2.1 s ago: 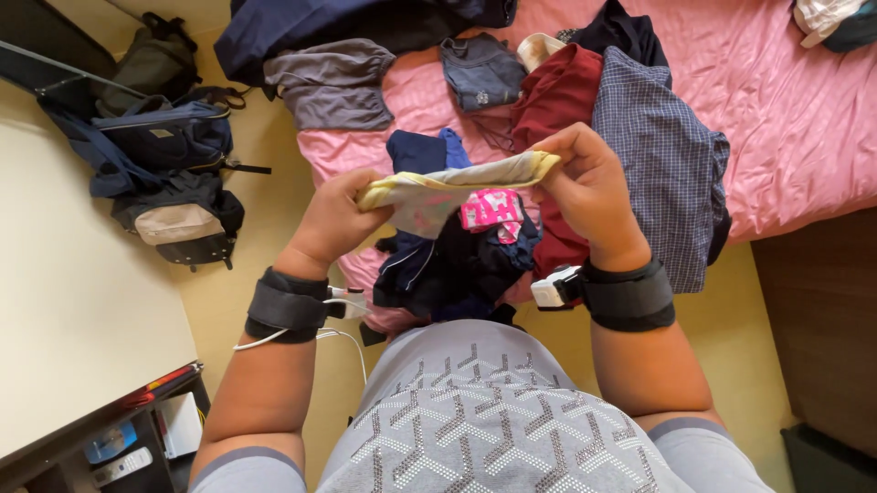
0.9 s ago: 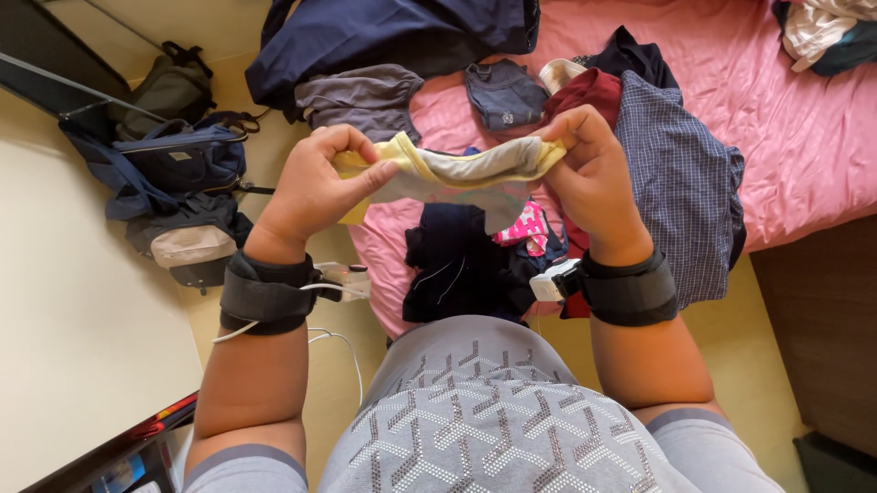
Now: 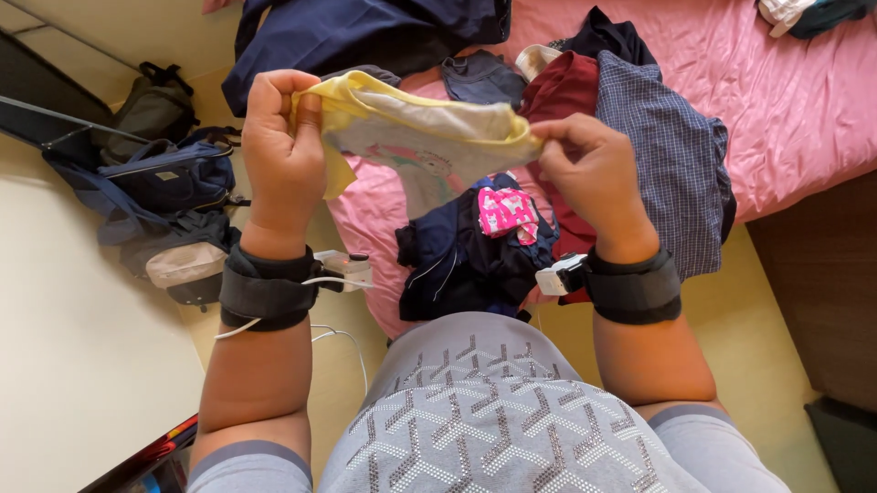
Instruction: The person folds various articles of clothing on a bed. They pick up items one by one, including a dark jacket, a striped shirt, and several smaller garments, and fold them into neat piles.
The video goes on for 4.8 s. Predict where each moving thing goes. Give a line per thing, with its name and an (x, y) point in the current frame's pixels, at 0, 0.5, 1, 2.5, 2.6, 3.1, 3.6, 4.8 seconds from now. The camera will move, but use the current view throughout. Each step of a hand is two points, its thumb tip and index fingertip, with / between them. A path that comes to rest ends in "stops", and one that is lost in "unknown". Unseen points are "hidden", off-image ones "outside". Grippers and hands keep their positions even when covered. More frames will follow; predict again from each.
light grey shirt with yellow sleeves: (418, 140) (380, 189) (419, 196) (338, 171) (297, 164) (348, 97) (368, 82) (368, 82)
dark grey shirt with flower print: (481, 78) (481, 78) (481, 78) (481, 78) (481, 78) (481, 78) (481, 78) (513, 178)
left hand: (315, 92)/(313, 88) (312, 121)/(308, 112) (358, 188)/(345, 167) (312, 148)/(306, 132) (272, 134)/(261, 122) (414, 115)/(397, 81) (462, 139)/(453, 129) (510, 147)/(495, 154)
right hand: (548, 143)/(536, 133) (476, 221)/(472, 215) (498, 177)/(522, 174) (490, 163)/(480, 149) (496, 160)/(487, 149) (515, 185)/(508, 174) (532, 184)/(527, 178) (528, 204)/(531, 195)

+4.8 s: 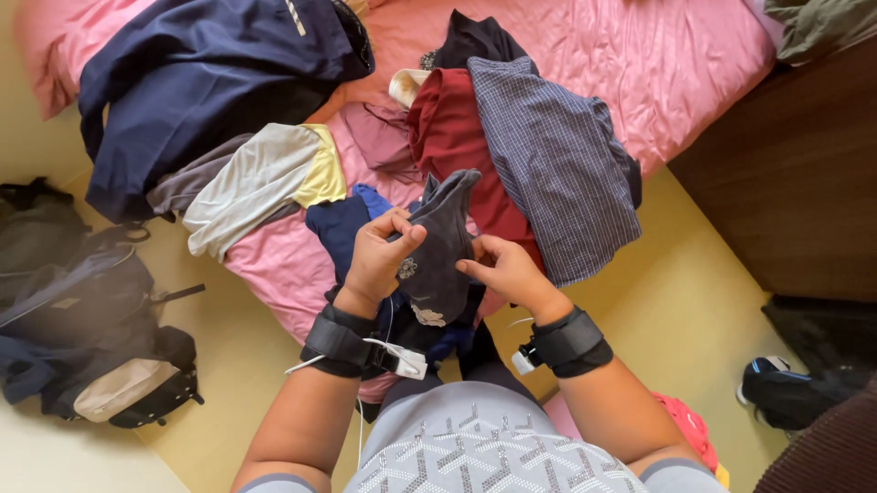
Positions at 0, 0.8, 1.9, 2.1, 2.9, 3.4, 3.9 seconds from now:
dark grey shirt with flower print: (438, 249) (519, 252) (566, 313) (556, 316) (492, 262) (549, 215) (466, 246)
left hand: (423, 232)/(411, 240) (529, 279)/(534, 266) (561, 290)/(570, 285) (555, 285)/(568, 282) (443, 242)/(469, 231) (550, 252)/(588, 199) (463, 319)/(455, 273)
right hand: (462, 267)/(463, 253) (553, 329)/(527, 293) (624, 302)/(624, 295) (584, 338)/(582, 303) (615, 264)/(604, 246) (486, 313)/(487, 288) (500, 226)/(485, 225)

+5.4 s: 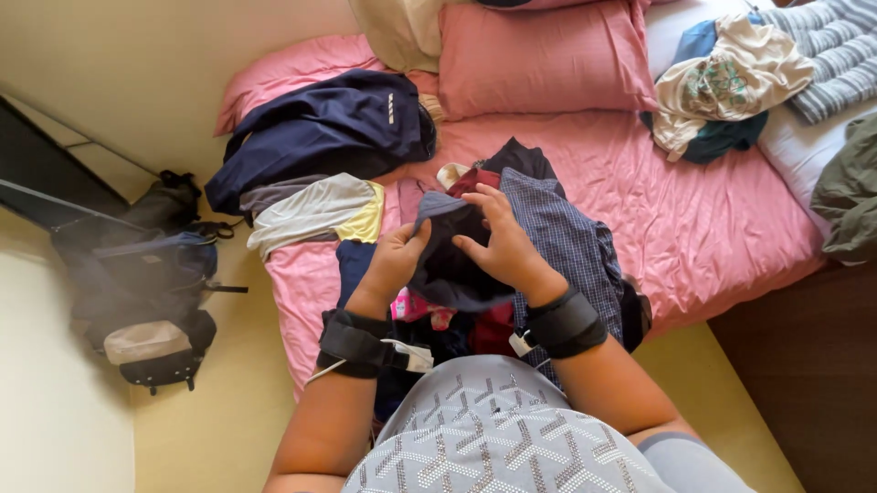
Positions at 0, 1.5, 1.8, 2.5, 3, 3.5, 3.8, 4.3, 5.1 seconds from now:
dark grey shirt with flower print: (451, 256) (425, 220) (452, 228) (421, 265) (410, 245) (435, 249) (425, 242) (422, 255) (426, 262)
left hand: (431, 225)/(444, 231) (326, 194)/(306, 168) (426, 227)/(428, 211) (413, 211)/(418, 213) (359, 174)/(369, 172) (416, 190)/(425, 190) (410, 188)/(422, 187) (404, 230)/(398, 216) (432, 224)/(446, 226)
right hand: (456, 241)/(466, 197) (518, 187)/(519, 165) (471, 176)/(463, 151) (444, 232)/(442, 209) (484, 233)/(484, 216) (480, 227)/(476, 213) (437, 247)/(438, 223) (454, 190)/(443, 189) (441, 241)/(445, 223)

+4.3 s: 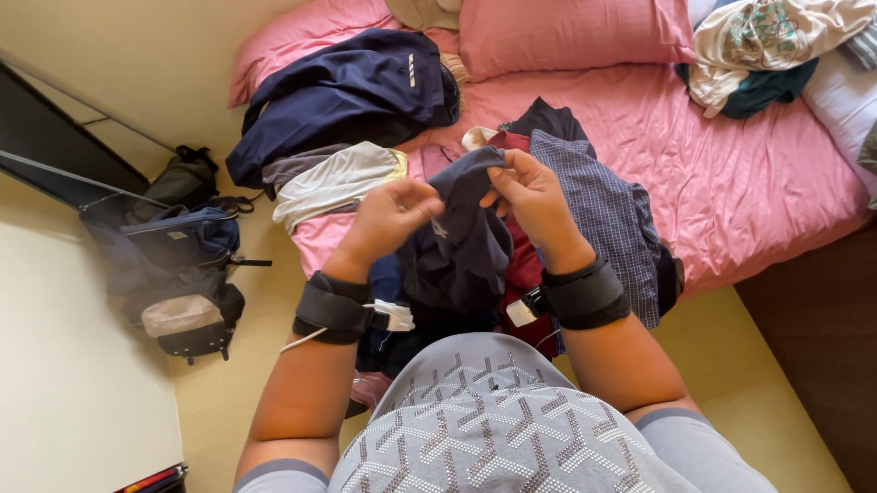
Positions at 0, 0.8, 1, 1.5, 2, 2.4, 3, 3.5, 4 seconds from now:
dark grey shirt with flower print: (459, 236) (463, 242) (461, 241) (430, 238) (426, 238) (423, 232) (446, 199) (472, 202) (452, 237)
left hand: (439, 211)/(432, 197) (468, 204)/(482, 206) (439, 183)/(462, 196) (373, 175)/(405, 172) (375, 174)/(400, 176) (415, 190)/(426, 200) (451, 264)/(436, 248) (427, 223)/(437, 217) (450, 183)/(456, 191)
right hand: (493, 168)/(482, 167) (479, 221)/(483, 202) (482, 213)/(487, 203) (478, 201)/(476, 186) (441, 239)/(429, 219) (439, 240)/(453, 161) (482, 172)/(491, 116) (562, 132)/(565, 108) (466, 219)/(479, 197)

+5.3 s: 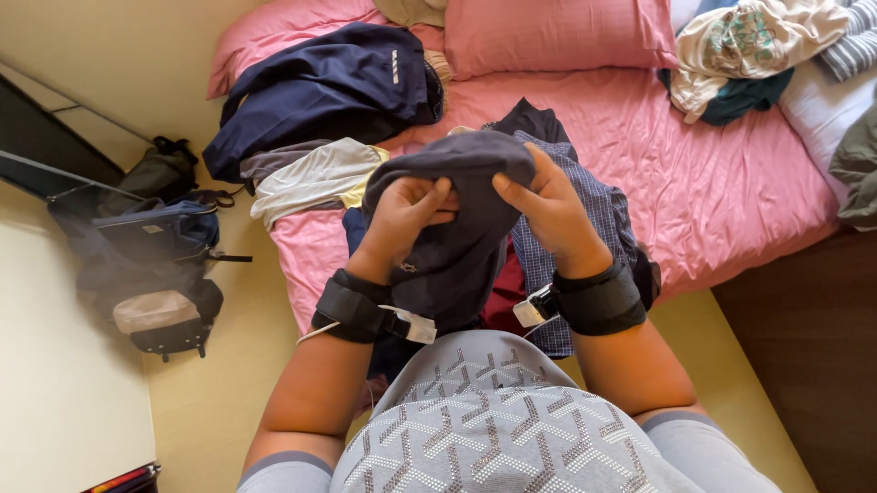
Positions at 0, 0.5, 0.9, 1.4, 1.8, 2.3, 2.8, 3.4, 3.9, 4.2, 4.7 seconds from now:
dark grey shirt with flower print: (459, 219) (447, 228) (427, 249) (430, 230) (436, 240) (427, 243) (419, 240) (440, 261) (428, 249) (414, 250) (477, 152)
left hand: (444, 186)/(455, 187) (414, 196)/(420, 215) (420, 226)/(427, 190) (420, 200)/(405, 118) (411, 209)/(392, 192) (421, 209)/(430, 206) (408, 191)/(410, 180) (453, 235)/(456, 214) (423, 216)/(417, 205) (423, 191)/(419, 168) (391, 227)/(383, 222)
right hand: (500, 180)/(488, 150) (503, 157)/(499, 142) (471, 197)/(463, 179) (454, 261)/(444, 213) (447, 244)/(446, 180) (433, 248)/(426, 197) (448, 189)/(443, 196) (472, 207)/(477, 210) (472, 209)/(476, 201) (426, 206)/(419, 195) (538, 114)/(545, 84)

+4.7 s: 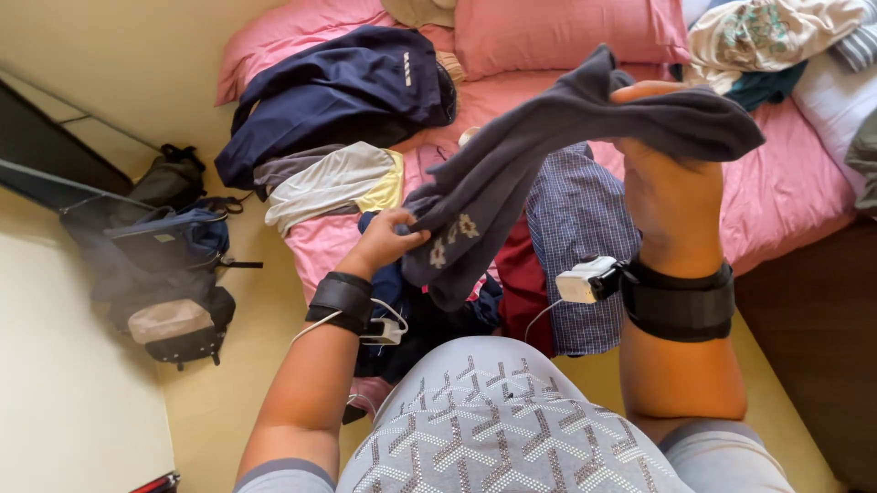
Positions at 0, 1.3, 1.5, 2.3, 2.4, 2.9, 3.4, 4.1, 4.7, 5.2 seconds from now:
dark grey shirt with flower print: (521, 157) (508, 289) (570, 287) (611, 360) (608, 349) (610, 279) (575, 245) stops
small mauve garment: (428, 157) (428, 157) (428, 157) (428, 157) (428, 157) (428, 157) (428, 157) (428, 157) (441, 183) (441, 151)
left hand: (428, 233)/(418, 228) (478, 276)/(481, 278) (515, 314)/(506, 309) (659, 359)/(687, 342) (651, 363)/(683, 351) (436, 297)/(433, 281) (409, 298)/(411, 285) (429, 258)/(430, 265) (434, 232)/(433, 235) (430, 211)/(432, 205)
right hand: (620, 132)/(629, 102) (617, 314)/(614, 316) (721, 336)/(707, 331) (711, 380)/(705, 317) (681, 371)/(663, 343) (643, 240)/(676, 196) (479, 309)/(482, 286) (463, 281)/(462, 271) (472, 267)/(469, 268) (460, 242)/(468, 209)

